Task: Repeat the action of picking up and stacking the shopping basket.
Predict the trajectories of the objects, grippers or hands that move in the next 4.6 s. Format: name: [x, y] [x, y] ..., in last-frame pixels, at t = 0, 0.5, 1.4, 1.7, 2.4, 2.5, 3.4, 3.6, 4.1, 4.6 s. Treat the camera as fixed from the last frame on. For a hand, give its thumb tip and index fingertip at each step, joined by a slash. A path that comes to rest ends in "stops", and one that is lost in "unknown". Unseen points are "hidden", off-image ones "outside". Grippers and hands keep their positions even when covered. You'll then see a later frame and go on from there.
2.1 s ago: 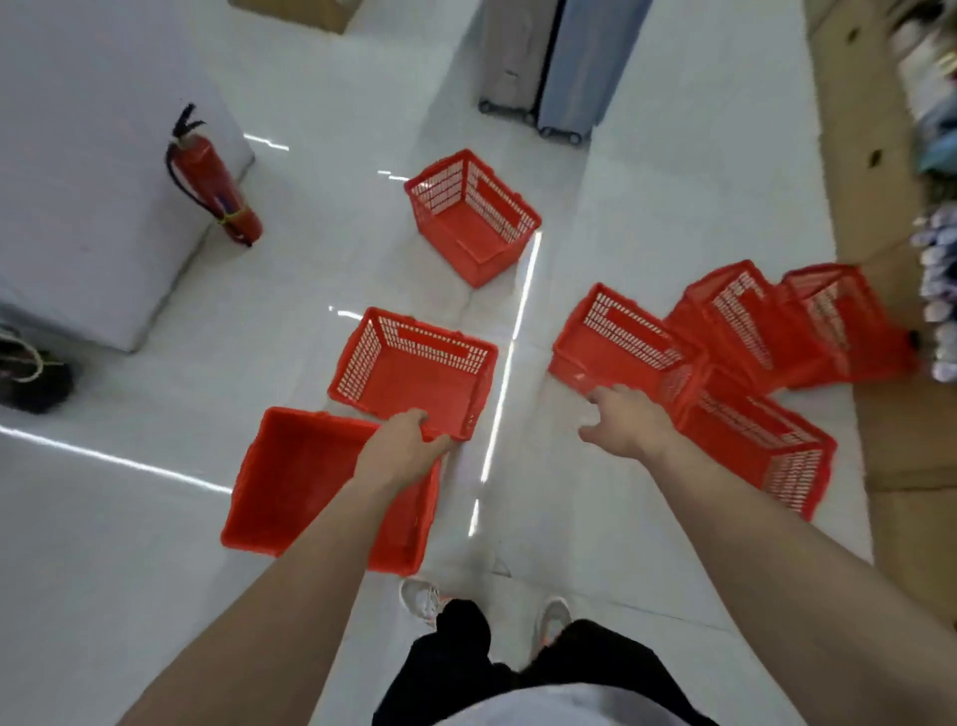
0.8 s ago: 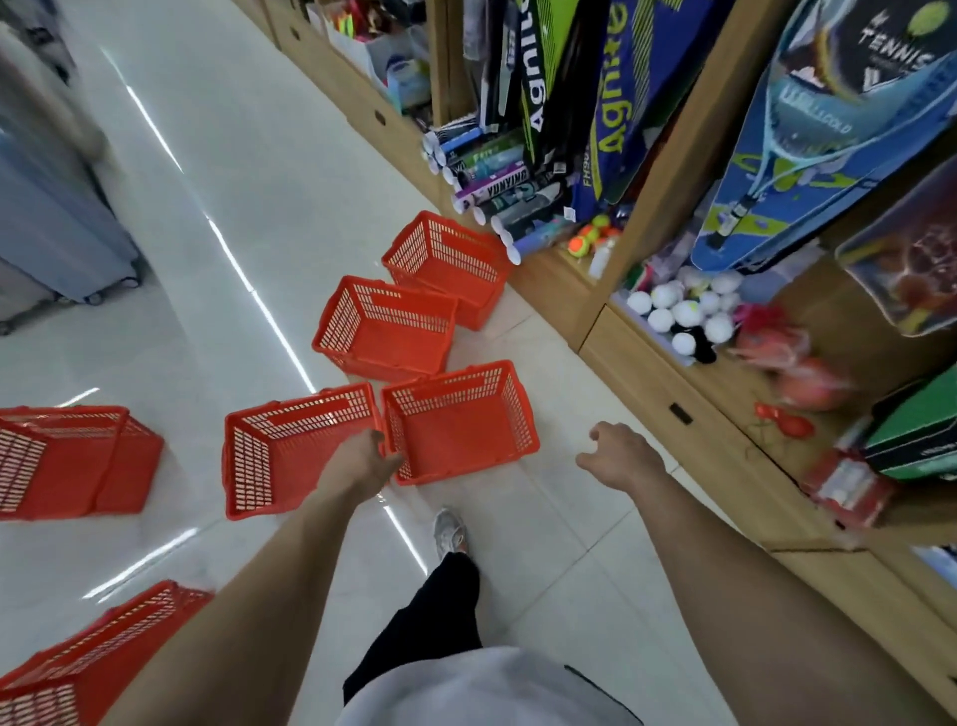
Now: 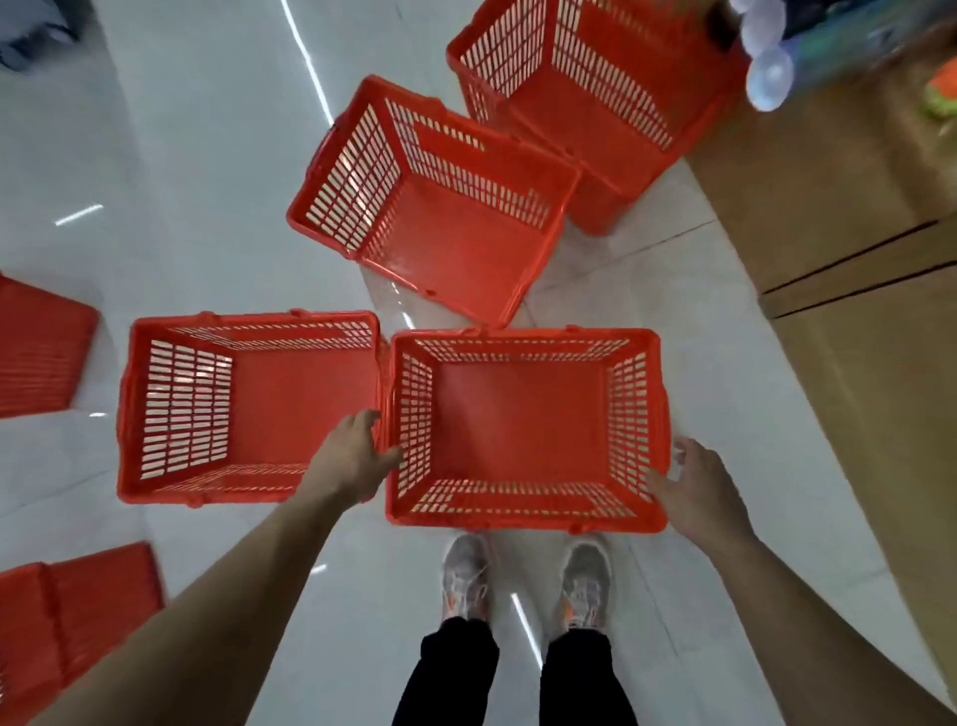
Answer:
red plastic shopping basket: [525, 428] [531, 428] [567, 480] hidden hidden hidden hidden outside outside outside
left hand: [409, 444]/[382, 418] [424, 406]/[402, 373] [230, 491]/[184, 416] unknown
right hand: [638, 474]/[667, 449] [659, 443]/[672, 417] outside unknown

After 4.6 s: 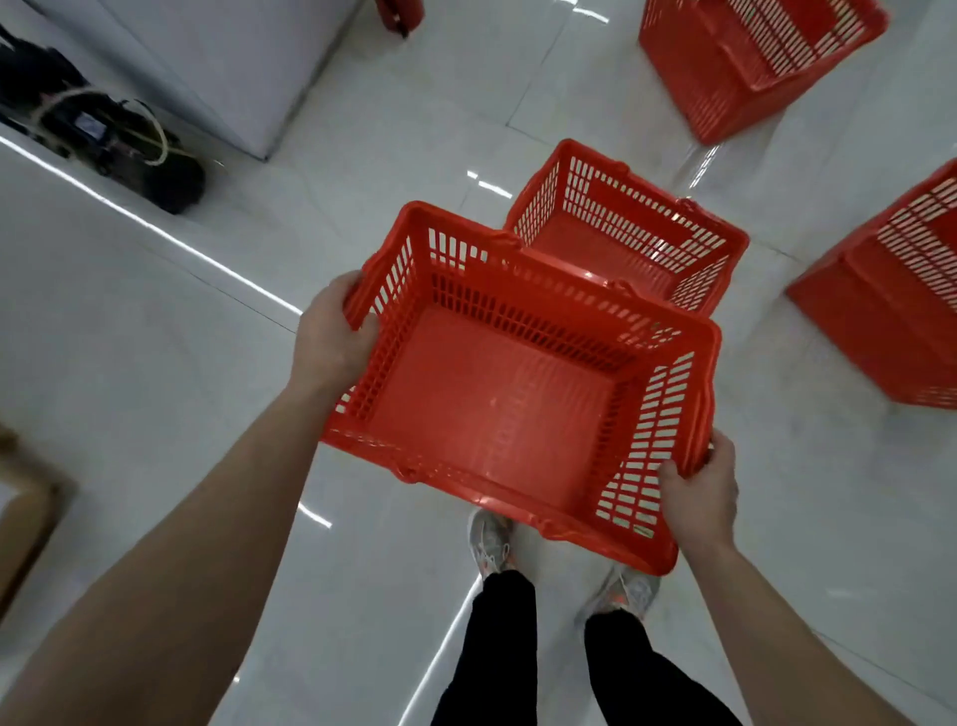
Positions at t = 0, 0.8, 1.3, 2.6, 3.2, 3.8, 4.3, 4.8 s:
red plastic shopping basket: [516, 389] [479, 370] stops
left hand: [374, 314]/[358, 273] [475, 408]/[439, 365] [789, 495]/[770, 435] outside outside outside outside outside
right hand: [669, 465]/[703, 433] [636, 483]/[663, 462] [939, 585]/outside outside outside outside outside outside

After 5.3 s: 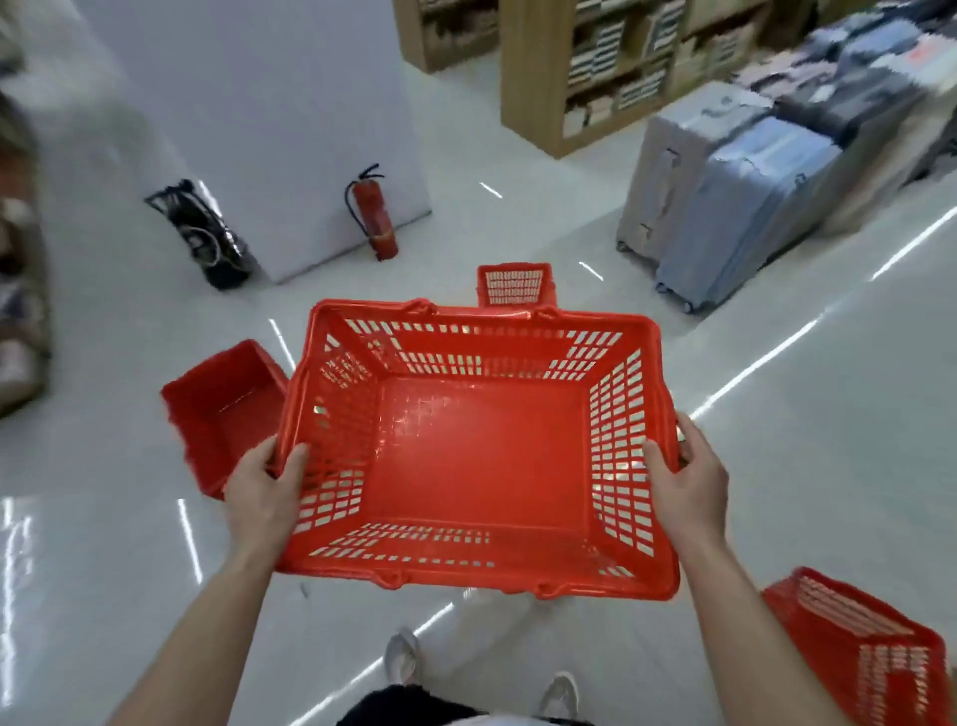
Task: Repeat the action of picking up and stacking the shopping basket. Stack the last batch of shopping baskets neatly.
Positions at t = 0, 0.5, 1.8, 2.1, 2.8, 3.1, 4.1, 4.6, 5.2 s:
red plastic shopping basket: [478, 449] [225, 471] [226, 416] [240, 430] [262, 436] stops
left hand: [303, 444]/[297, 437] outside [76, 331]/[81, 331] [126, 325]/[131, 324] [152, 379]/[161, 366] [138, 399]/[167, 377] [336, 657]/[398, 597] [683, 664]/[723, 601] [881, 641]/[878, 587]
right hand: [649, 440]/[662, 408] [271, 394]/[271, 365] [225, 372]/[246, 365] [210, 420]/[234, 417] [196, 432]/[238, 436] [175, 450]/[222, 455] outside outside outside

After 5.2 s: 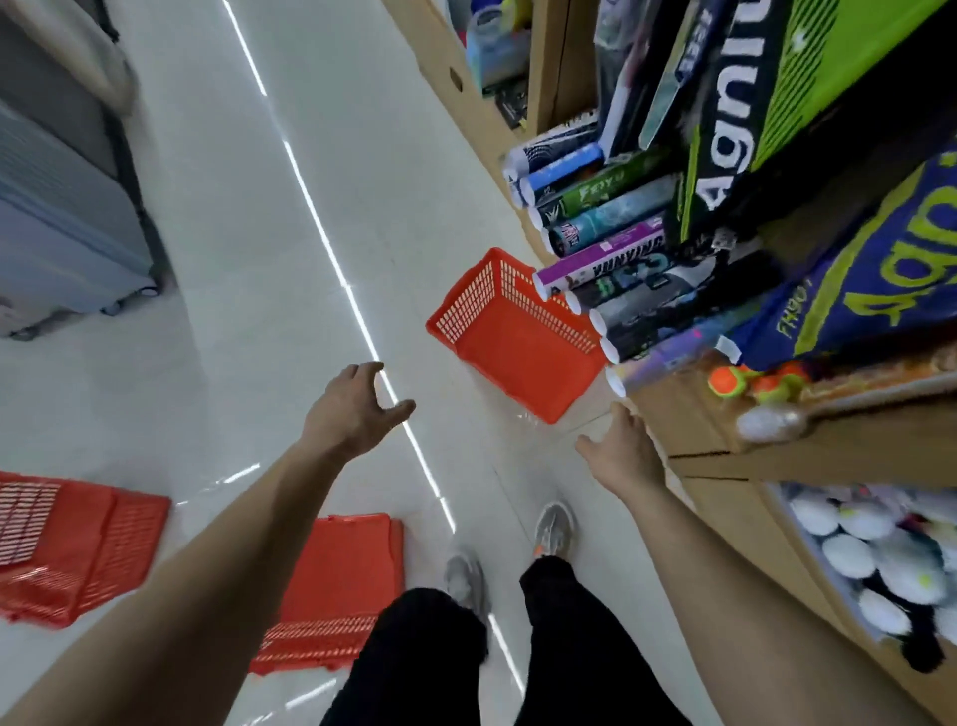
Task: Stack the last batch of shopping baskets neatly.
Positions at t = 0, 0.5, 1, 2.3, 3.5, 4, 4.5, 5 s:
red plastic shopping basket: [519, 335] [525, 338] [494, 365] [361, 466] outside outside outside outside
left hand: [413, 400]/[376, 363] [450, 345]/[427, 316] [427, 381]/[403, 378] [141, 666]/[136, 676] unknown
right hand: [578, 435]/[616, 407] [550, 400]/[581, 383] [541, 421]/[567, 391] [421, 349]/[402, 327] outside outside outside outside

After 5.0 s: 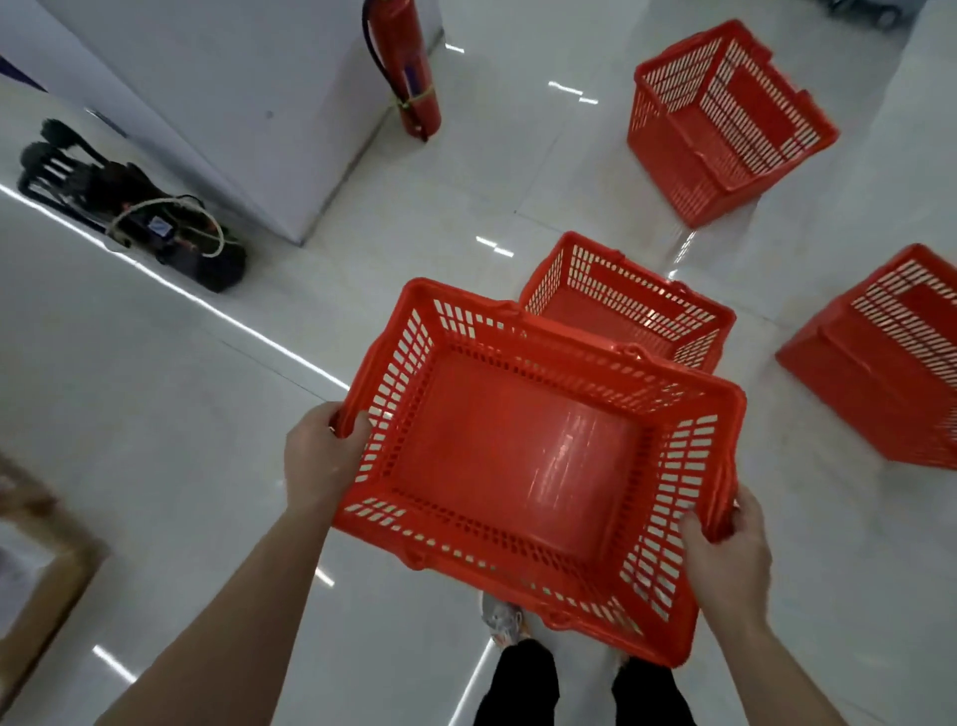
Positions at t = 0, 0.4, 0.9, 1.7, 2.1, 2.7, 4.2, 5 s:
red plastic shopping basket: [535, 467] [522, 463] [454, 459] [454, 459] [454, 459] hidden hidden hidden
red plastic shopping basket: [882, 359] [882, 359] [882, 359] [882, 359] [882, 359] [890, 370] [794, 383] [559, 481]
left hand: [367, 406]/[355, 409] [409, 449]/[369, 427] [685, 488]/[642, 432] outside outside/[944, 252] [861, 304]/[847, 290] outside outside
right hand: [687, 516]/[722, 479] [633, 529]/[651, 495] [882, 596]/[919, 575] outside outside outside outside [538, 280]/[483, 266]

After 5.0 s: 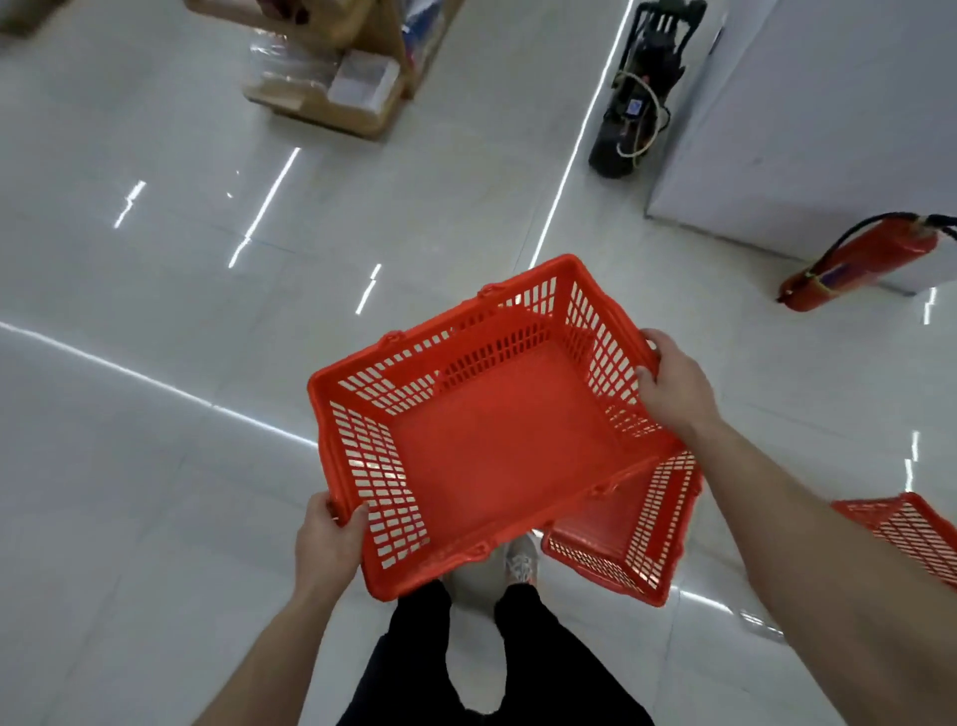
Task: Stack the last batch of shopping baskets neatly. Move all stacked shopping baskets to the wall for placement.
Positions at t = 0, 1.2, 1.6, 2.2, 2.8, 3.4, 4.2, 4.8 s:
red plastic shopping basket: [501, 427] [520, 397] [500, 408] [515, 414] [496, 410] stops
left hand: [365, 505]/[347, 499] [468, 529]/[447, 527] [480, 538]/[460, 541] [518, 534]/[499, 543] [479, 498]/[443, 473] [637, 599]/[591, 511] outside outside
right hand: [642, 371]/[644, 334] [604, 312]/[602, 285] [573, 295]/[560, 270] [572, 298]/[559, 279] [603, 431]/[622, 405] [804, 674]/[853, 616] outside outside

